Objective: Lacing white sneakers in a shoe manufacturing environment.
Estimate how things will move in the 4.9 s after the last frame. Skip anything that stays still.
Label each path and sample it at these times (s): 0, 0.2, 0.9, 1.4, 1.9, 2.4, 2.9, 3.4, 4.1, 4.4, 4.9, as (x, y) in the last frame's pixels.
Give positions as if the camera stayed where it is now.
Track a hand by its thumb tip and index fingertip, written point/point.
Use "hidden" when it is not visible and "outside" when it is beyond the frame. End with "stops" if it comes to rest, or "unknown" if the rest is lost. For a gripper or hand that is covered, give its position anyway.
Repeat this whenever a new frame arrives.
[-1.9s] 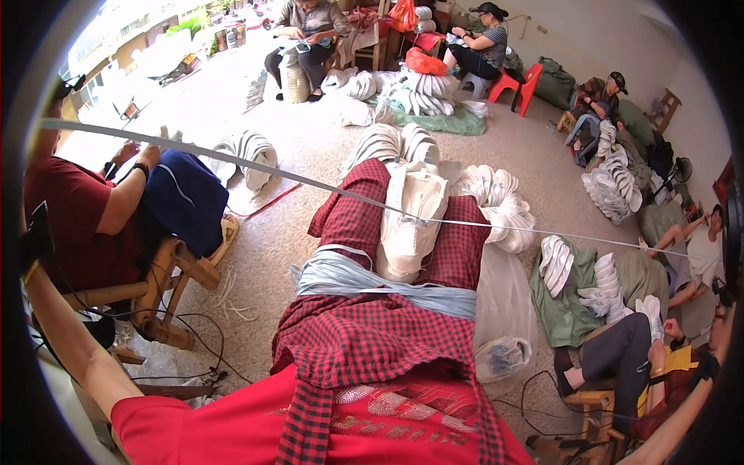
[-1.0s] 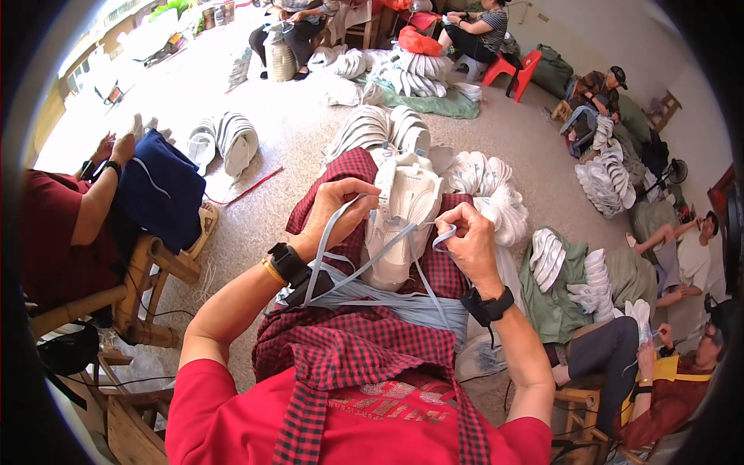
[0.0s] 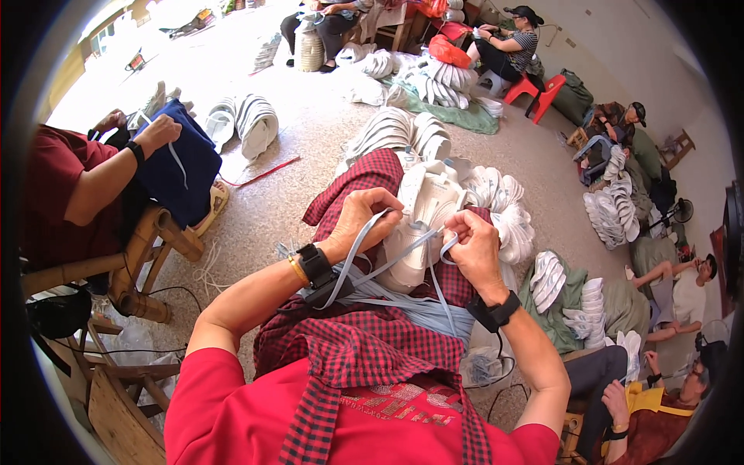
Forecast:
light blue shoelace: (425, 235) (424, 232) (422, 236) (425, 231) (428, 235) (432, 239) (435, 230) (433, 232) (437, 216) (437, 223) (444, 198)
left hand: (398, 212)/(397, 209) (400, 212)/(399, 209) (395, 208)/(407, 212) (411, 209)/(406, 207) (446, 194)/(447, 192) (450, 194)/(457, 203) (559, 95)/(542, 120) (418, 85)/(419, 95) (342, 121)/(349, 114) (393, 204)/(403, 194) (409, 221)/(407, 214)
right hand: (447, 235)/(449, 226) (448, 233)/(446, 221) (459, 229)/(446, 227) (453, 175)/(447, 191) (465, 183)/(457, 191) (459, 189)/(456, 195) (448, 198)/(440, 189) (458, 199)/(451, 183) (489, 162)/(481, 172) (485, 176)/(473, 185) (493, 122)/(473, 133)

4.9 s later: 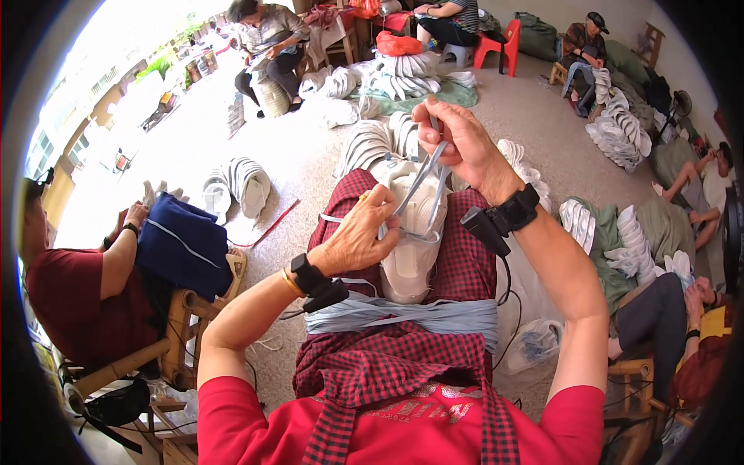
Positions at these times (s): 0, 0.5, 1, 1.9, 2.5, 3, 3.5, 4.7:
light blue shoelace: (418, 198) (421, 193) (419, 186) (421, 187) (440, 206) (444, 168) (422, 205) (407, 224)
left hand: (396, 232)/(393, 225) (399, 221)/(394, 214) (377, 217)/(377, 209) (378, 208)/(381, 203) (398, 212)/(408, 201) (441, 215)/(439, 190) (336, 191)/(355, 189) (416, 281)/(416, 260)
right hand: (432, 102)/(418, 122) (446, 105)/(433, 120) (453, 97)/(441, 112) (447, 97)/(434, 113) (520, 126)/(513, 137) (473, 84)/(456, 98) (505, 120)/(488, 126) (431, 234)/(433, 225)

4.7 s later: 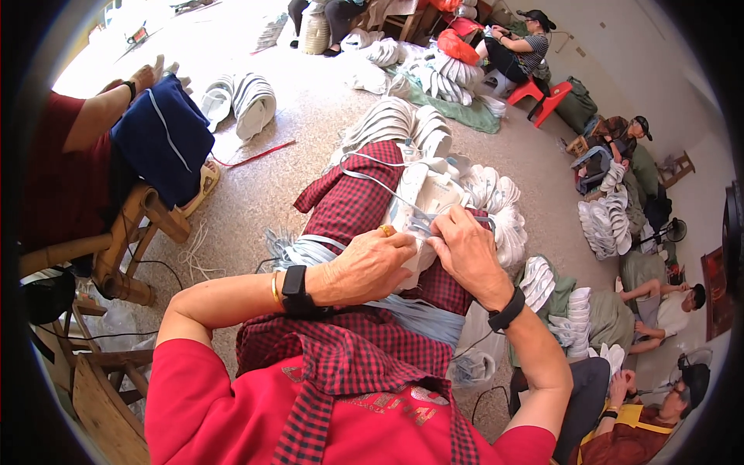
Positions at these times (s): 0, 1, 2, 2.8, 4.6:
left hand: (404, 273)/(412, 253) (400, 275)/(410, 256) (379, 174)/(365, 184) (401, 241)/(396, 221) (355, 172)/(349, 179)
right hand: (435, 235)/(441, 229) (457, 243)/(458, 223) (447, 231)/(445, 221) (420, 245)/(421, 240) (447, 233)/(445, 219)

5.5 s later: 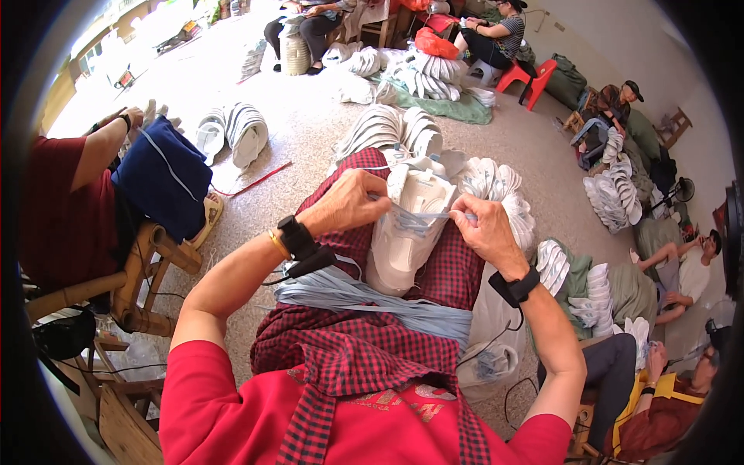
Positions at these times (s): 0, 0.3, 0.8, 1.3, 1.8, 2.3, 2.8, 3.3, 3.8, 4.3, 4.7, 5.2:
light blue shoelace: (415, 220) (415, 219) (414, 213) (413, 217) (409, 212) (415, 212) (410, 205) (427, 221) (423, 220) (410, 218) (424, 225) (421, 228)
left hand: (385, 202)/(379, 204) (386, 204)/(380, 208) (410, 202)/(402, 199) (407, 212)/(409, 201) (407, 216)/(410, 205) (421, 191)/(414, 186) (413, 193)/(405, 196) (390, 198)/(381, 199) (375, 194)/(366, 195) (315, 179)/(319, 173) (147, 100)/(164, 76) unknown
right hand: (454, 214)/(460, 212) (460, 213)/(467, 213) (430, 230)/(432, 224) (428, 236)/(431, 229) (426, 229)/(421, 224) (437, 225)/(433, 216) (415, 219)/(413, 210) (582, 238)/(589, 237) (583, 247)/(582, 238) (452, 236)/(450, 225) (604, 242)/(598, 228) unknown

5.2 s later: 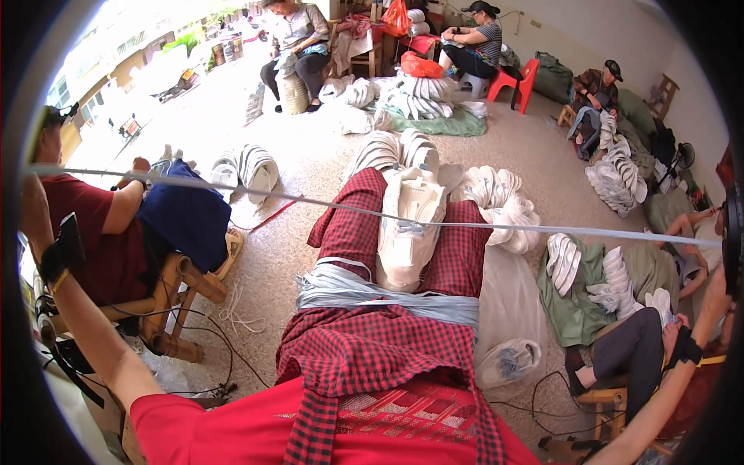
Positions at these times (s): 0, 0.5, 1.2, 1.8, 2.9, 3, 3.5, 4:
light blue shoelace: (413, 226) (413, 230) (414, 234) (417, 232) (393, 223) (393, 220) (415, 228) (415, 234)

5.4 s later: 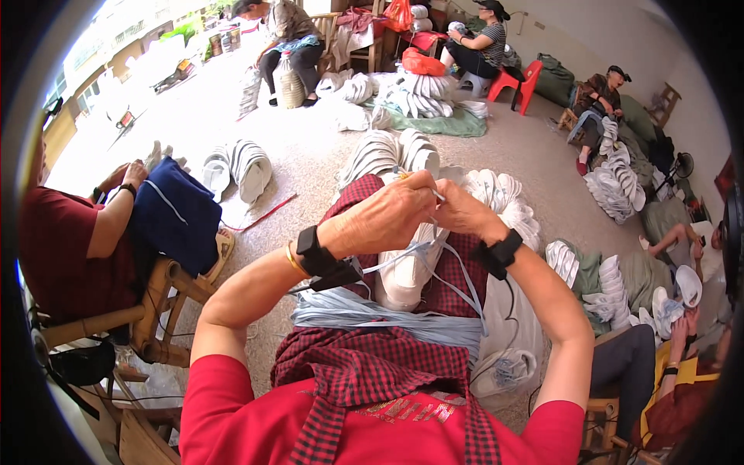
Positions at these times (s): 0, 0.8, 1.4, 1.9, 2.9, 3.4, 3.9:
light blue shoelace: (423, 245) (421, 246) (406, 243) (416, 236) stops
left hand: (429, 216)/(431, 213) (388, 191)/(397, 191) (414, 82)/(416, 75) (294, 164)/(297, 163) (403, 232)/(386, 233) (394, 222)/(387, 216) (386, 221)/(384, 219)
right hand: (412, 209)/(412, 207) (454, 199)/(445, 215) (427, 251)/(411, 240) (448, 234)/(450, 229) (453, 232)/(455, 229) (505, 235)/(504, 221) (468, 293)/(464, 279)

